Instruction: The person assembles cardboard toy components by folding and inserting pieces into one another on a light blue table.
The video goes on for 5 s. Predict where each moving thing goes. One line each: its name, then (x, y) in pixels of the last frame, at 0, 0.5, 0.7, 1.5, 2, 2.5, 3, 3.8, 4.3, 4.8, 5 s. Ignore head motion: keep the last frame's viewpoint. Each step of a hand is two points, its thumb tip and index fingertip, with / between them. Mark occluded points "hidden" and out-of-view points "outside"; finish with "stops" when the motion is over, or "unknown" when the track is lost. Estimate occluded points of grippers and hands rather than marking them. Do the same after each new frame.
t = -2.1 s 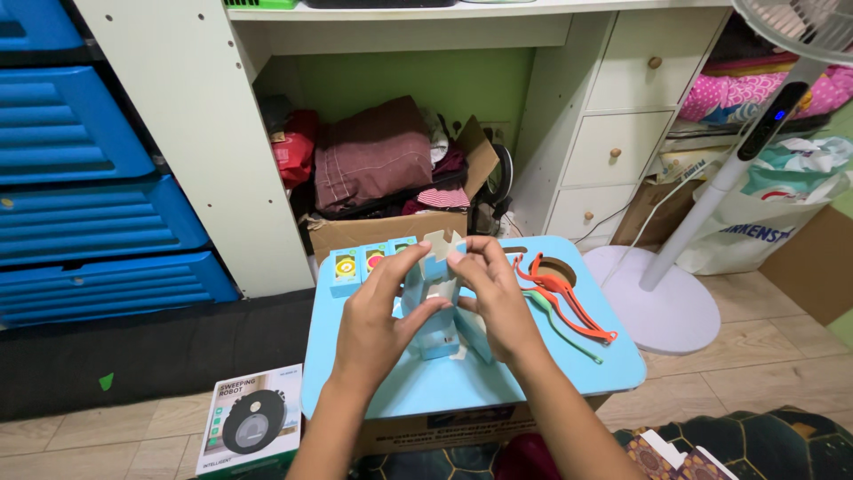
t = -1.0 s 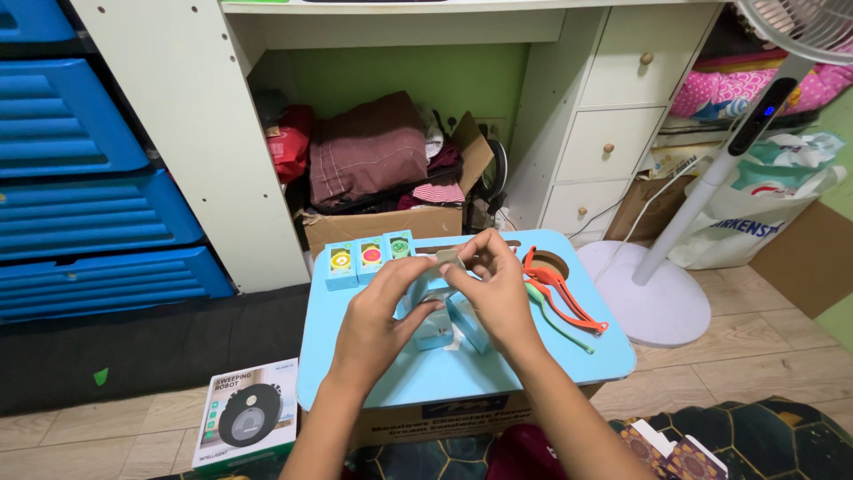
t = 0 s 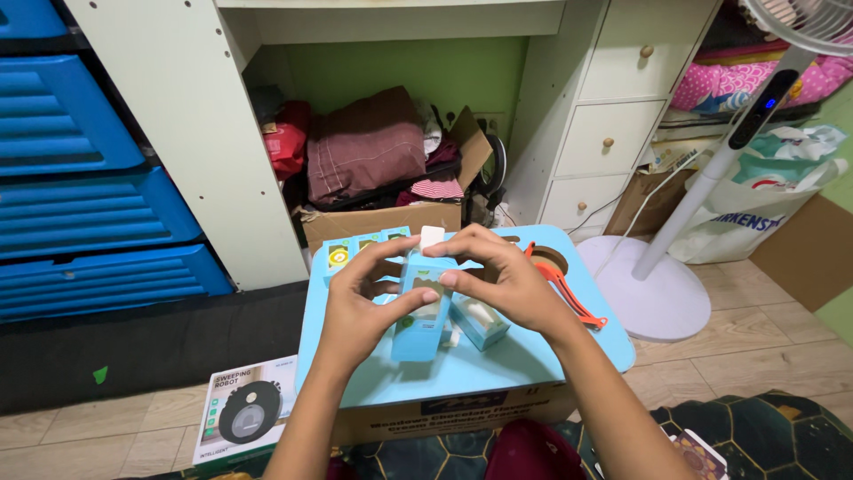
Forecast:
light blue cardboard box with window: (421, 307) (427, 306) (427, 307) (428, 306) (434, 300) (428, 311) (420, 304) (430, 267) (425, 289) (434, 297) (432, 297)
left hand: (434, 298)/(417, 241) (431, 288)/(419, 253) (430, 283)/(423, 245) (432, 284)/(415, 247) (435, 292)/(415, 260) (430, 283)/(415, 258) (416, 269)/(409, 253) (468, 312)/(414, 228) (455, 310)/(412, 215) (466, 327)/(427, 217) (466, 325)/(425, 215)
right hand: (445, 282)/(429, 255) (446, 276)/(438, 248) (447, 277)/(438, 254) (447, 279)/(420, 254) (453, 275)/(443, 240) (448, 283)/(444, 267) (437, 291)/(437, 236) (442, 271)/(444, 244) (432, 285)/(423, 265) (443, 297)/(448, 282) (444, 296)/(444, 275)

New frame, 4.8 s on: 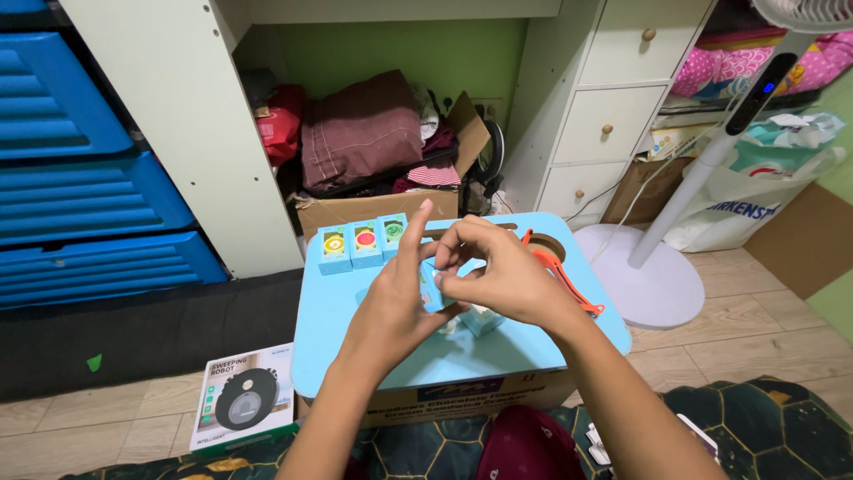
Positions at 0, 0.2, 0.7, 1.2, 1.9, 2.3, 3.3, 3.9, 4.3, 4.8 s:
left hand: (465, 316)/(424, 203) (464, 313)/(423, 200) (442, 298)/(416, 195) (431, 293)/(422, 202) (433, 298)/(435, 207) (432, 286)/(423, 197) (450, 301)/(409, 213) (453, 308)/(399, 221) (471, 309)/(391, 214) (471, 322)/(396, 207)
right hand: (441, 285)/(446, 270) (442, 284)/(442, 263) (440, 271)/(440, 259) (435, 274)/(439, 259) (441, 282)/(443, 266) (434, 279)/(430, 260) (434, 280)/(439, 273) (437, 273)/(440, 275) (433, 276)/(434, 266) (441, 272)/(438, 267)

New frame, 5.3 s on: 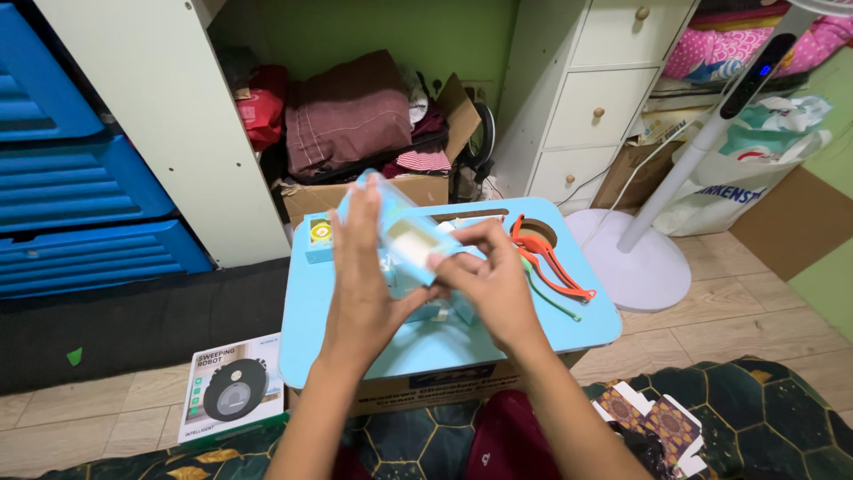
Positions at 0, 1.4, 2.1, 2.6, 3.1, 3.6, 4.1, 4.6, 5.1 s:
light blue cardboard box with window: (404, 233) (385, 290) hidden hidden (394, 316) stops
green toy watch: (530, 271) (530, 271) (529, 260) (459, 247) (407, 262) (412, 304) stops
left hand: (434, 288)/(371, 196) (377, 297)/(359, 285) (422, 284)/(400, 259) (416, 280)/(412, 267) (363, 259)/(383, 254) (385, 262)/(381, 251) (400, 264)/(408, 257) (400, 261)/(401, 253) (415, 264)/(408, 250)
right hand: (437, 258)/(452, 241) (432, 305)/(432, 290) (521, 269)/(532, 262) (453, 270)/(466, 258) (433, 276)/(439, 249) (444, 256)/(440, 245) (425, 257)/(416, 251) (420, 265)/(416, 245) (423, 267)/(414, 246)

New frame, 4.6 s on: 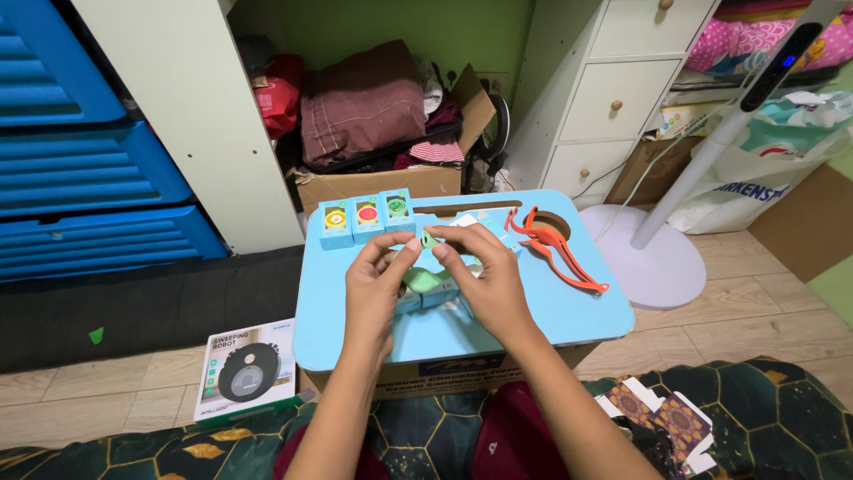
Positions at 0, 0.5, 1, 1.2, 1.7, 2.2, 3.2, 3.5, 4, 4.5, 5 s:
light blue cardboard box with window: (408, 301) (408, 301) (408, 301) (408, 301) (408, 301) hidden hidden hidden hidden (393, 266) (390, 279)
green toy watch: (422, 277) (426, 279) (428, 279) (434, 276) (405, 277) (407, 280) (428, 256) (428, 251) (423, 250) (438, 239) (435, 245)
left hand: (414, 247)/(415, 239) (429, 251)/(422, 236) (429, 255)/(421, 252) (428, 257)/(422, 251) (403, 236)/(402, 235) (399, 247)/(400, 248) (450, 276)/(412, 224) (444, 273)/(421, 230) (430, 275)/(414, 236) (438, 292)/(353, 227) (421, 310)/(356, 259)
right hand: (435, 251)/(430, 231) (437, 253)/(428, 233) (445, 230)/(435, 229) (460, 221)/(447, 224) (433, 250)/(426, 262) (440, 241)/(431, 233) (443, 245)/(440, 238) (452, 236)/(441, 231) (442, 236)/(436, 233) (455, 229)/(453, 229) (448, 236)/(454, 232)

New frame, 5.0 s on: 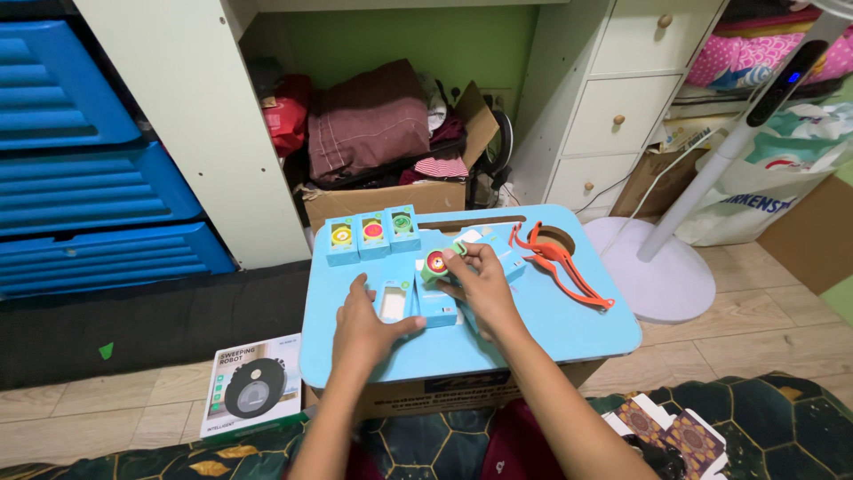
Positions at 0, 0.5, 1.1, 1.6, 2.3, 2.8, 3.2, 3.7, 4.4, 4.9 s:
light blue cardboard box with window: (393, 296) (403, 281) (401, 288) (402, 287) (415, 290) (412, 294) (421, 301) (428, 305) stops
green toy watch: (437, 263) (442, 241) (424, 256) (418, 256) (407, 298) (403, 308) (409, 316) stops
left hand: (424, 326)/(361, 275) (412, 308)/(374, 262) (403, 310)/(378, 271) (402, 310)/(381, 270) (420, 319)/(397, 267) (423, 317)/(400, 270) (431, 330)/(414, 277) (438, 336)/(422, 277) stops
right hand: (451, 254)/(457, 249) (460, 234)/(448, 238) (419, 267)/(429, 249) (415, 267)/(425, 257) (428, 277)/(427, 271) (436, 282)/(434, 274) (445, 293)/(453, 284) (441, 306)/(434, 290) (440, 308)/(429, 292) (443, 316)/(436, 299)

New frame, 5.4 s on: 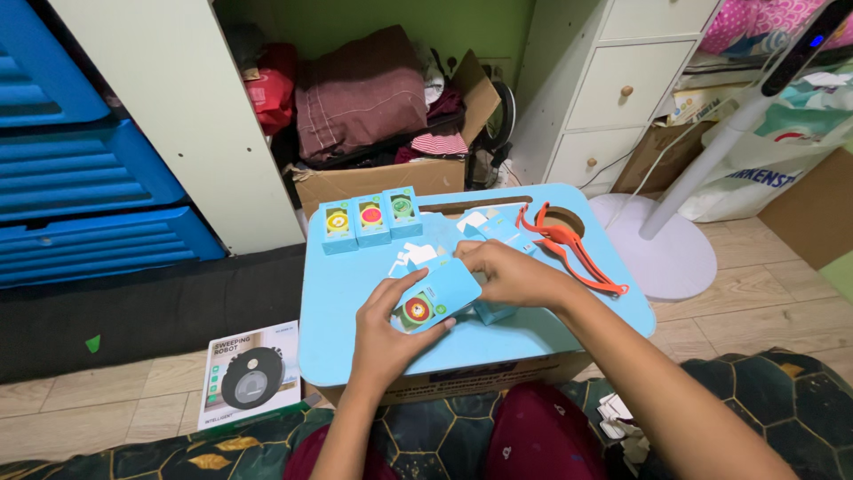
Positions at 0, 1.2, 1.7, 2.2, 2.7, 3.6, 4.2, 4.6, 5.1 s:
light blue cardboard box with window: (435, 296) (431, 283) (431, 282) (421, 248) (426, 258) (438, 272) (435, 264) (433, 263) (433, 257)
green toy watch: (416, 309) (416, 298) (418, 297) (423, 260) (427, 274) (438, 283) (436, 279) stops
left hand: (450, 324)/(427, 269) (453, 321)/(402, 262) (451, 322)/(400, 264) (431, 299)/(394, 244) (419, 291)/(394, 248) (418, 279)/(416, 246) (422, 259)/(419, 252) (422, 257)/(407, 229) (422, 252)/(418, 233)
right hand: (465, 303)/(443, 288) (464, 293)/(444, 278) (448, 313)/(426, 260) (447, 257)/(444, 236) (444, 270)/(446, 227) (452, 277)/(454, 257) (445, 258)/(447, 252) (442, 251)/(456, 234) (440, 251)/(445, 234)

